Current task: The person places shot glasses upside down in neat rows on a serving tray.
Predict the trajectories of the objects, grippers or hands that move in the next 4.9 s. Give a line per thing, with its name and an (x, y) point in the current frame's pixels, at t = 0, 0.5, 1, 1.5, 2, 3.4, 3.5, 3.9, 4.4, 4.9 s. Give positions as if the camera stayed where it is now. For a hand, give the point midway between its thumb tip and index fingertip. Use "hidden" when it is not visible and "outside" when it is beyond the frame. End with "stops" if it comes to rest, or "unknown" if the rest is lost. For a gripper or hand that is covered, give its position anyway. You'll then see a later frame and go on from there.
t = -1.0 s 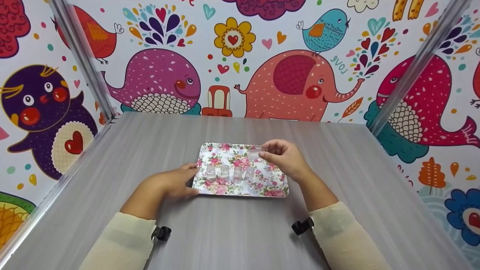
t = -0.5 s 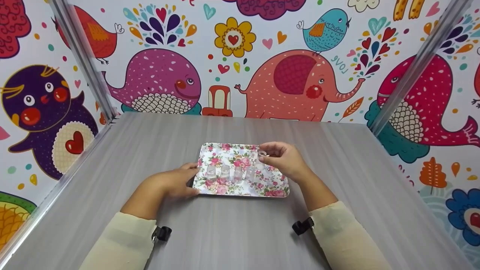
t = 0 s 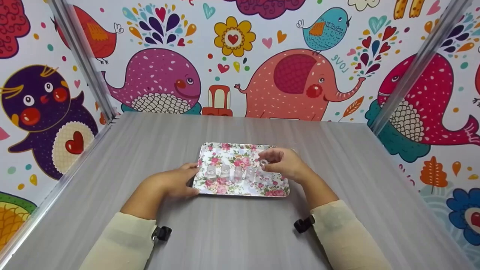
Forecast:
clear shot glass: hidden (292, 153) (292, 153) (292, 153) (292, 153) (288, 149) (287, 149) (281, 146) (282, 151) (277, 164)
right hand: (260, 166) (261, 168) (284, 147) (297, 142) (291, 156) (284, 158) (284, 158) (282, 156) (284, 153) (276, 166)

